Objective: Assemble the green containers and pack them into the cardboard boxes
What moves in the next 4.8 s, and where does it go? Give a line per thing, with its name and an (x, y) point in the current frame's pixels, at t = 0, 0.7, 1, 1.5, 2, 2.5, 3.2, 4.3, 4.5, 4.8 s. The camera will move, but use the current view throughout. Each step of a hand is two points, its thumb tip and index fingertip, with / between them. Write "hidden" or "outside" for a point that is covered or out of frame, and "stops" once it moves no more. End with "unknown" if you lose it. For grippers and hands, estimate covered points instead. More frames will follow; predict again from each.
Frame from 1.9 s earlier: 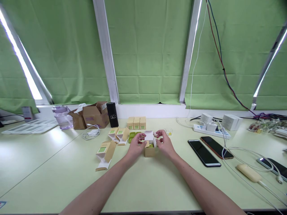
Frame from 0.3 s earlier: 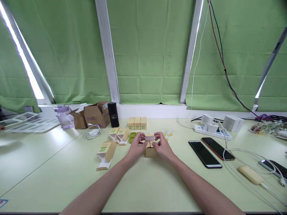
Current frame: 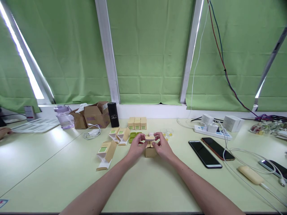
right hand: (153, 143)/(154, 136) (154, 144)/(154, 137) (156, 142)/(154, 139) (155, 145)/(154, 144) (156, 147)/(154, 146) (155, 148)/(154, 148) (155, 149)/(156, 150) (158, 149)/(154, 143) (160, 146)/(155, 140) (160, 143)/(159, 140)

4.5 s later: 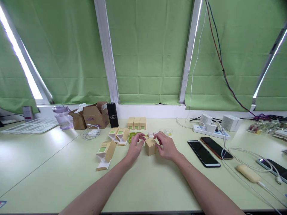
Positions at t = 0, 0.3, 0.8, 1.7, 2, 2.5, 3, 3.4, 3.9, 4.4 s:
small tan cardboard box: (151, 147) (150, 146) (150, 146) (153, 137) (152, 124) hidden hidden hidden hidden (148, 121)
left hand: (144, 140)/(145, 137) (141, 137)/(141, 137) (147, 146)/(150, 135) (151, 139)/(159, 129) (151, 123)/(157, 115) (152, 128)/(154, 122) (156, 134)/(156, 127) (157, 132)/(155, 125) unknown
right hand: (159, 146)/(155, 140) (160, 143)/(158, 140) (160, 148)/(159, 147) stops

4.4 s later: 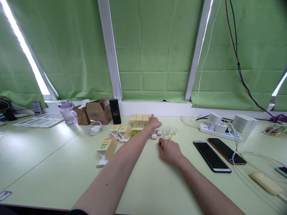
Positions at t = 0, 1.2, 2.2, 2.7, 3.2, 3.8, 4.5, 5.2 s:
small green container: (133, 138) (133, 138) (136, 140) (149, 144) (151, 141) (149, 141) (148, 139) (147, 143)
left hand: (161, 124)/(159, 120) (130, 140)/(132, 138) (131, 143)/(133, 145) (145, 148)/(146, 151) (146, 144)/(149, 139) (146, 143)/(149, 135) (145, 140)/(147, 136) (145, 137)/(146, 139)
right hand: (162, 147)/(161, 147) (162, 147)/(161, 147) (159, 148)/(158, 148) (154, 149)/(153, 140) (154, 144)/(152, 136) (154, 145)/(153, 134) (154, 145)/(153, 134) (151, 146)/(149, 136)

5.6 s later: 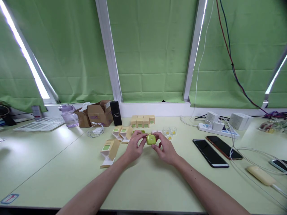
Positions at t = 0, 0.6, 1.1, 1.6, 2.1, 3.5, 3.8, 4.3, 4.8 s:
small green container: (151, 140) (153, 141) (152, 142) (143, 134) (143, 133) (147, 137) (148, 137) (149, 138) (150, 139)
small gold metal piece: hidden hidden hidden hidden hidden (155, 134) (156, 135) (155, 137) (153, 140)
left hand: (145, 139)/(149, 136) (147, 143)/(153, 135) (147, 145)/(155, 140) (143, 138)/(142, 130) (143, 138)/(141, 130) (146, 142)/(146, 133) (147, 142)/(146, 133) (148, 143)/(147, 134) (149, 144)/(150, 136)
right hand: (152, 146)/(152, 136) (152, 144)/(153, 138) (151, 145)/(152, 139) (154, 148)/(150, 145) (150, 144)/(148, 143) (158, 133)/(156, 135) (158, 132)/(158, 137) (155, 137)/(156, 134) (155, 140)/(152, 138)

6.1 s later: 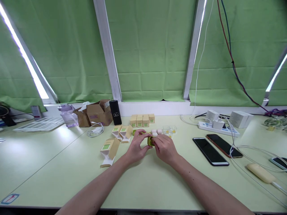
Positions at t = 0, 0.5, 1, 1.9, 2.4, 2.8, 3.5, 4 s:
left hand: (151, 145)/(152, 136) (150, 145)/(153, 136) (149, 143)/(150, 134) (147, 136)/(149, 135) (151, 137)/(150, 139) stops
right hand: (156, 141)/(153, 143) (156, 141)/(153, 144) (157, 142)/(152, 137) (157, 141)/(153, 132) (156, 142)/(152, 134) stops

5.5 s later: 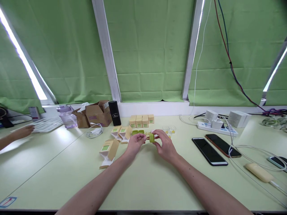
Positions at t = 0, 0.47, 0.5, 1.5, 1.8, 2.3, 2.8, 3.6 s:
left hand: (149, 137)/(147, 138) (146, 135)/(145, 136) (145, 135)/(145, 136) (148, 140)/(150, 133) stops
right hand: (156, 142)/(151, 134) (156, 141)/(152, 133) (157, 141)/(152, 133) (155, 141)/(150, 138) (154, 141)/(149, 138) (154, 141)/(149, 138) (154, 141)/(148, 139) (156, 134)/(156, 137)

